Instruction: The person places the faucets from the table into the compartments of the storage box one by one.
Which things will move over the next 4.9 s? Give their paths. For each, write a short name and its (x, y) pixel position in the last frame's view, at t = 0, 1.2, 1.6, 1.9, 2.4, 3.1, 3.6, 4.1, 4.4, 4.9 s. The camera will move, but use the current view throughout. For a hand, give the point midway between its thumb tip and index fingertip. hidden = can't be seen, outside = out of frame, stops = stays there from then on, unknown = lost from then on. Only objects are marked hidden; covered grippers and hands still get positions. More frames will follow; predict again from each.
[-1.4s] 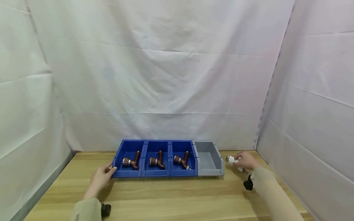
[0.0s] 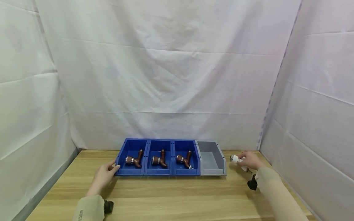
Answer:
white faucet: (239, 161) (240, 159) (239, 159) (239, 159) (240, 158) (239, 156) (238, 156) (238, 155) stops
right hand: (239, 164) (240, 162) (239, 162) (239, 162) (239, 161) (238, 159) (237, 160) (237, 159) (236, 158) (235, 157)

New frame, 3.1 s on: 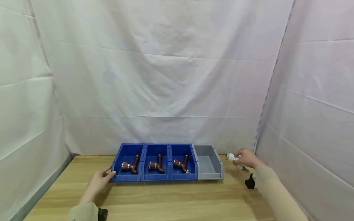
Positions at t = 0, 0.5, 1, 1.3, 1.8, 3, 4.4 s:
white faucet: (236, 159) (235, 159) (235, 158) (235, 157) (233, 156) (231, 154) (226, 153)
right hand: (235, 162) (234, 163) (234, 162) (233, 161) (232, 160) (230, 157) (226, 155)

